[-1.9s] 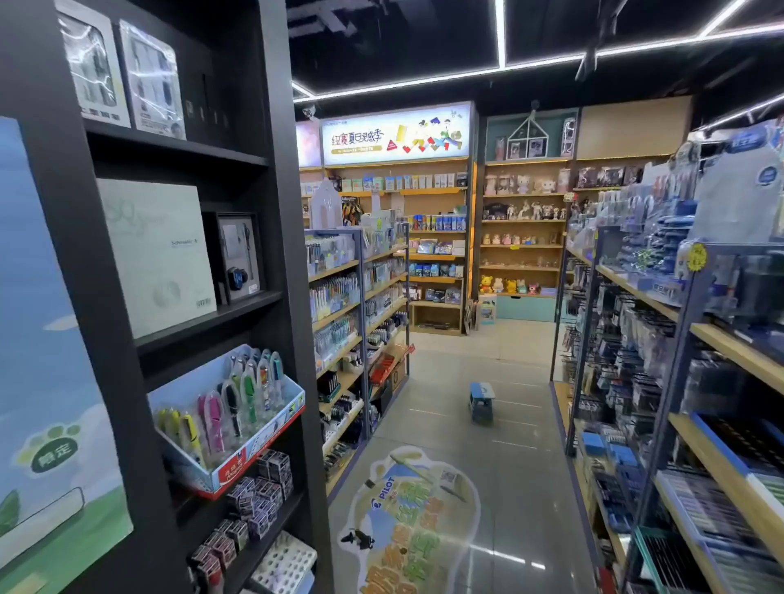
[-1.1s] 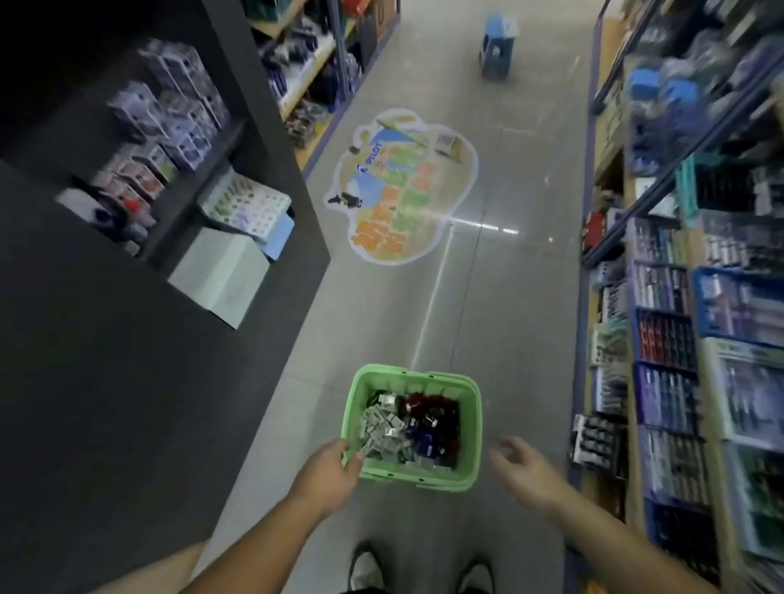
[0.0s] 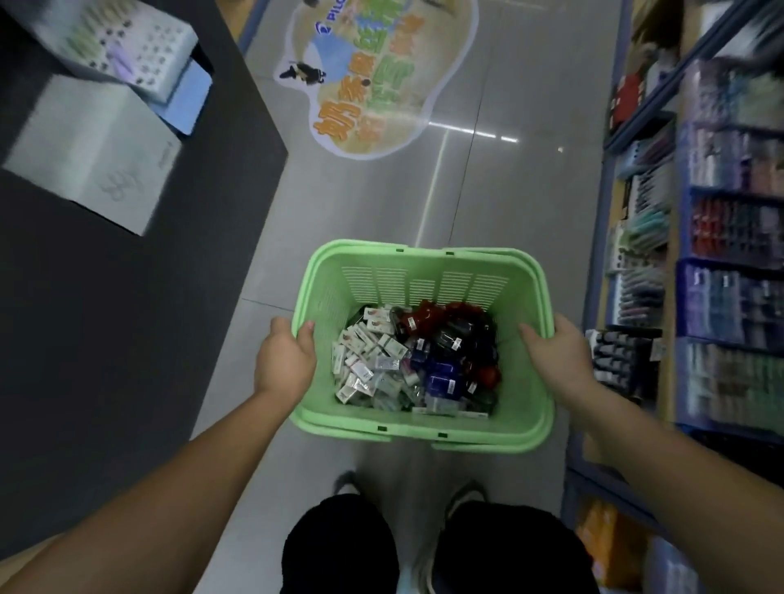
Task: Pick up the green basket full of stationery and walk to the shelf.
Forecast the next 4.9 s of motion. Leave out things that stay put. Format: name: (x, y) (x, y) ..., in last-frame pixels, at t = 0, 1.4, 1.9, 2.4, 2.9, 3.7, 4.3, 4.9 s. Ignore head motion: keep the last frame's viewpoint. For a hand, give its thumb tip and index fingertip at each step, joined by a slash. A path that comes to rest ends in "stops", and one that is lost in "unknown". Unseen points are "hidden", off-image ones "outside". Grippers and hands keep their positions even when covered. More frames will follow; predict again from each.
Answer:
green plastic basket: (423, 345) outside outside outside outside outside outside outside
left hand: (306, 321)/(295, 340) outside outside outside outside outside outside outside
right hand: (522, 322)/(527, 331) outside outside outside outside outside outside outside

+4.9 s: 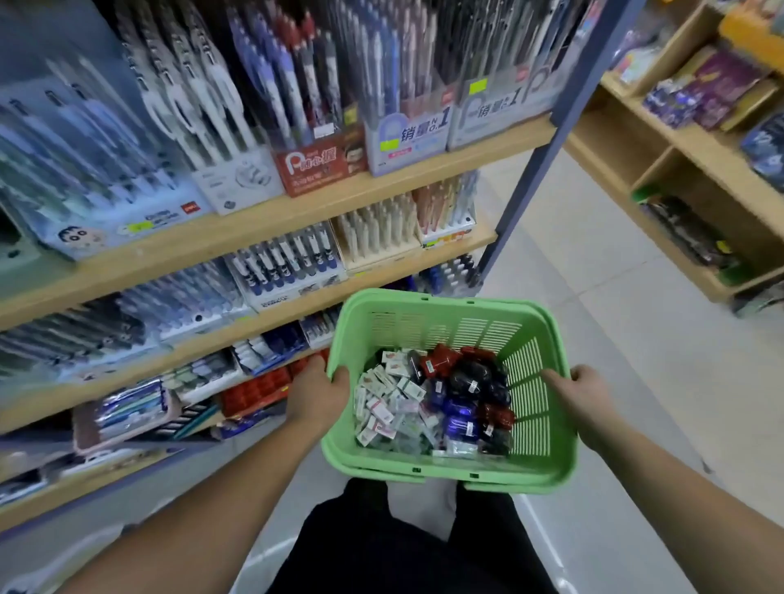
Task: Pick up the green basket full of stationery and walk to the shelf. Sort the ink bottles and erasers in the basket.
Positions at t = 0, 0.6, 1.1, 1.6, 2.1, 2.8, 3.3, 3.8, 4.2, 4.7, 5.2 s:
green plastic basket: (450, 391) (414, 444) (372, 449) (376, 449) (379, 449) (384, 459) stops
left hand: (342, 364)/(333, 376) (322, 460)/(315, 485) (312, 462)/(307, 480) (318, 465)/(315, 482) (325, 478)/(323, 491) (339, 456)/(338, 445) (354, 456)/(340, 446) (357, 450)/(341, 447) (366, 456)/(345, 446) (372, 457)/(348, 443) (369, 454)/(355, 446)
right hand: (541, 373)/(555, 389) (473, 390)/(482, 400) (413, 412)/(420, 419) (409, 406)/(415, 415) (408, 413)/(417, 412) (396, 418)/(394, 404) (382, 452)/(377, 416) (380, 445)/(383, 415) (381, 446)/(385, 418) (376, 456)/(374, 421) (387, 453)/(382, 417)

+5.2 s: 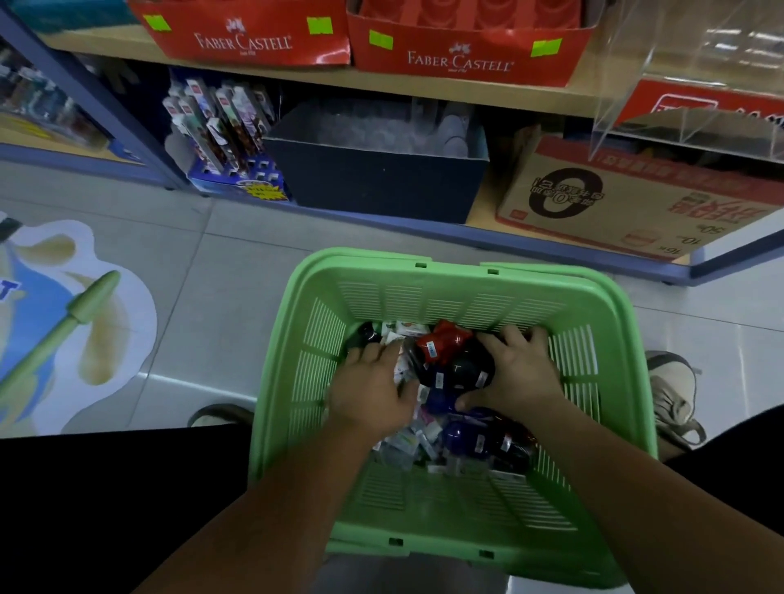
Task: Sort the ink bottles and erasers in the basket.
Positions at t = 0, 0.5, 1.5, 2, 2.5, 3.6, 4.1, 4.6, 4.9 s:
red ink bottle: (437, 344) (437, 344) (437, 344) (437, 344) (412, 347) (371, 364) (361, 353) hidden hidden
left hand: (411, 376)/(394, 342) (393, 353)/(383, 339) (397, 397)/(398, 378) (413, 384)/(401, 374) (436, 359)/(402, 325) (376, 392)/(373, 411) (421, 403)/(387, 356) (464, 386)/(457, 324) (468, 415)/(460, 343)
right hand: (450, 401)/(479, 328) (455, 391)/(473, 330) (399, 397)/(399, 363) (440, 384)/(455, 348) (447, 376)/(472, 329) (415, 365)/(412, 333) (405, 455)/(394, 363) (464, 389)/(479, 342) (465, 435)/(481, 336)

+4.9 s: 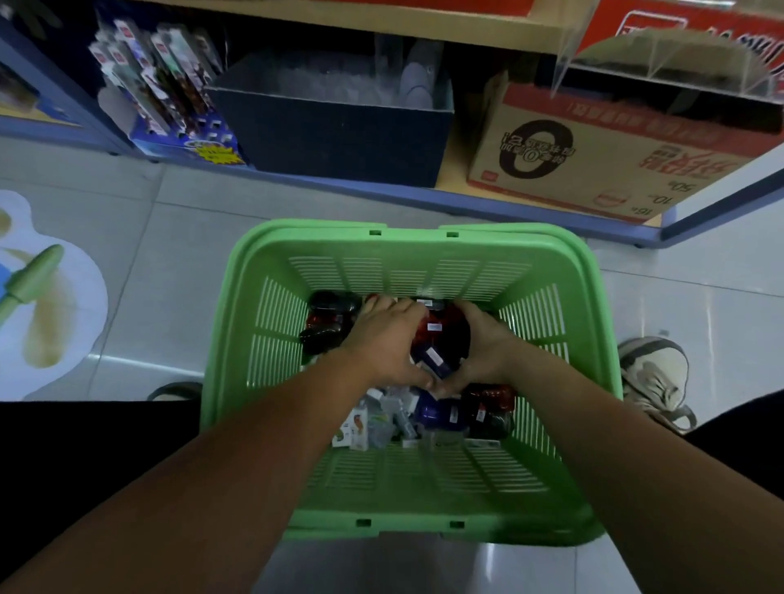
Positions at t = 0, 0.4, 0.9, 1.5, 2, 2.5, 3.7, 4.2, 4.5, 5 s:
blue ink bottle: (434, 359) (448, 340) (435, 334) (451, 300) (313, 298) (300, 315) stops
white eraser: hidden hidden hidden hidden hidden hidden hidden (364, 326) (410, 313) (455, 316)
left hand: (436, 383)/(429, 310) (431, 337)/(433, 322) (335, 364)/(344, 332) (335, 365)/(337, 334) (322, 338)/(345, 316) (354, 352)/(342, 340) (354, 438)/(342, 369) (378, 415)/(360, 359) (386, 422)/(370, 366) (368, 410)/(367, 381)
right hand: (432, 402)/(451, 303) (440, 381)/(439, 300) (418, 364)/(428, 313) (425, 322)/(442, 293) (403, 322)/(395, 299) (369, 335)/(375, 305) (348, 348)/(356, 318) (353, 351)/(361, 334) (394, 329)/(397, 317) (444, 327)/(446, 307)

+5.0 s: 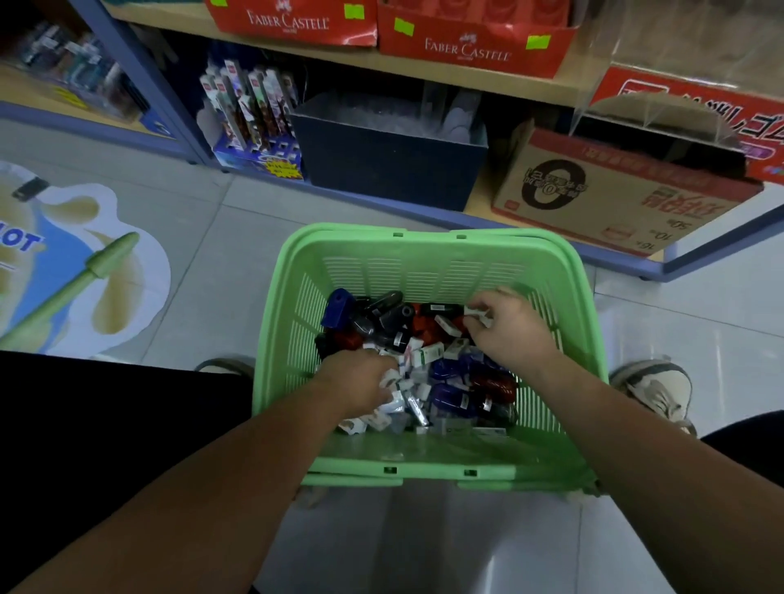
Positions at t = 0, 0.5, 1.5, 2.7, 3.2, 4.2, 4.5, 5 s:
handful of white erasers: (394, 377) (390, 382) (392, 392) (458, 318) stops
blue ink bottle: (451, 398) (451, 398) (451, 398) (451, 398) (451, 384) (380, 312) stops
left hand: (394, 390)/(394, 367) (398, 361)/(385, 350) (391, 428)/(380, 369) (460, 335)/(425, 304) (458, 405)/(450, 379) (364, 317)/(364, 306) (451, 389)/(457, 367) (432, 350)/(443, 349)
right hand: (468, 322)/(470, 306) (453, 322)/(453, 304) (404, 421)/(387, 356) (480, 312)/(488, 269) (484, 435)/(467, 352) (399, 298)/(403, 295) (483, 385)/(479, 368) (500, 378)/(467, 338)

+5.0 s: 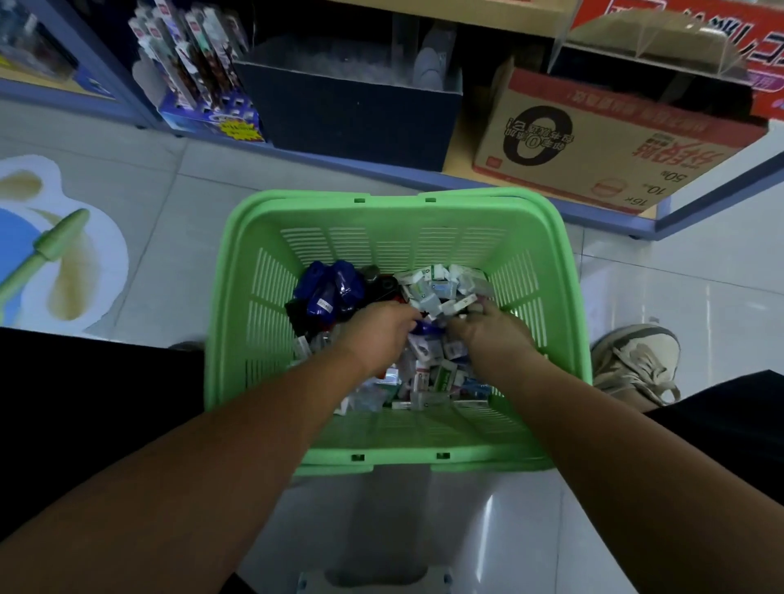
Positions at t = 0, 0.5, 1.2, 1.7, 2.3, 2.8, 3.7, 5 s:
blue ink bottle: hidden (447, 348) (362, 278) (343, 280) (343, 280) (343, 280) hidden hidden
red ink bottle: hidden hidden hidden hidden hidden hidden (403, 309) (362, 313)
left hand: (408, 324)/(421, 323) (360, 312)/(357, 298) (381, 292)/(367, 295) (401, 358)/(396, 352) (424, 317)/(419, 295) (416, 318)/(418, 302) (356, 284)/(365, 280) (348, 303)/(353, 299)
right hand: (481, 350)/(447, 309) (465, 354)/(448, 329) (459, 330)/(456, 315) (421, 334)/(484, 291) (412, 329)/(455, 298) (439, 338)/(452, 307) (457, 313)/(454, 292) (410, 306)/(428, 292)

